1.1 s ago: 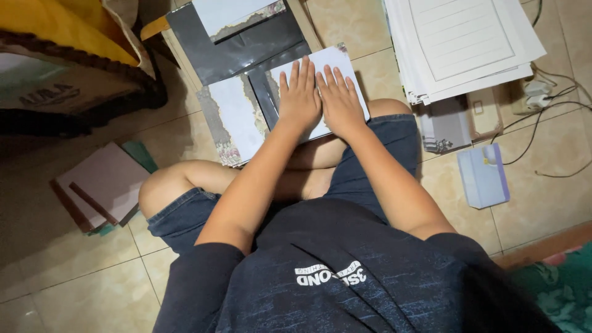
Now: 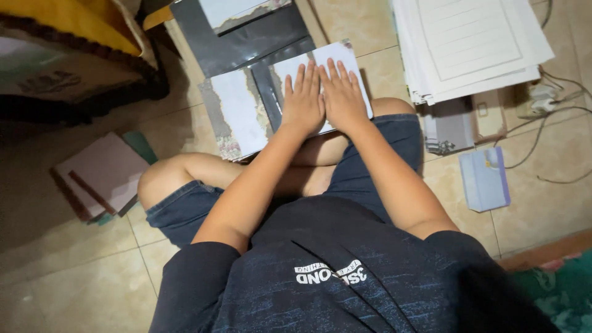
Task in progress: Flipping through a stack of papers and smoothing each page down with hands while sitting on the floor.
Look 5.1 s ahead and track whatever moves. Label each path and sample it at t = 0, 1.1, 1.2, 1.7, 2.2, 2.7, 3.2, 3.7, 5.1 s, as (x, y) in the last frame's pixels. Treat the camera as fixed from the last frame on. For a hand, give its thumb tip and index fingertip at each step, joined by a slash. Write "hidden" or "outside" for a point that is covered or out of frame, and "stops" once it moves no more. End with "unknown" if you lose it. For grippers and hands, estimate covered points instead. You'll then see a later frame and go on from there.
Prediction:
white card with grey floral border: (297, 96) (300, 96) (297, 95) (300, 95) (300, 95) (301, 95) (251, 99) (233, 111) (233, 111)
white card with grey floral border: (340, 57) (340, 57) (340, 57) (340, 57) (340, 57) (340, 57) (340, 57) (340, 57) (308, 90)
left hand: (322, 94)/(317, 67) (322, 85)/(314, 58) (323, 96)/(318, 70) (320, 79)/(312, 52) (325, 111)/(319, 83) (328, 143)/(333, 109) (271, 134)/(286, 115) (296, 133)/(299, 114) (312, 84)/(313, 89)
right hand: (324, 94)/(320, 66) (333, 111)/(324, 87) (327, 98)/(321, 73) (333, 107)/(325, 83) (323, 79)/(314, 53) (339, 105)/(333, 90) (336, 106)/(333, 89) (346, 99)/(356, 81) (304, 155)/(304, 128)

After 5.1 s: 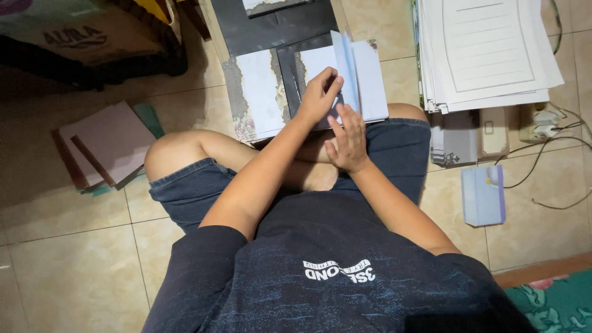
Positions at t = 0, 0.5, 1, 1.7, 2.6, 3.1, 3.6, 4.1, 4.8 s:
white card with grey floral border: (339, 80) (331, 79) (321, 89) (321, 88) (318, 87) (318, 89) (320, 88) stops
left hand: (340, 77)/(339, 82) (332, 74)/(339, 71) (338, 82)/(343, 62) (339, 83)/(336, 55) (341, 75)/(340, 50) (342, 81)/(339, 55) (342, 81)/(336, 55) (344, 66)/(342, 39) (342, 79)/(339, 53)
right hand: (325, 144)/(329, 117) (329, 132)/(338, 107) (346, 117)/(338, 100) (354, 110)/(342, 85) (345, 81)/(344, 58) (343, 82)/(344, 57) (346, 91)/(347, 70) (351, 105)/(349, 79) (355, 100)/(342, 77)

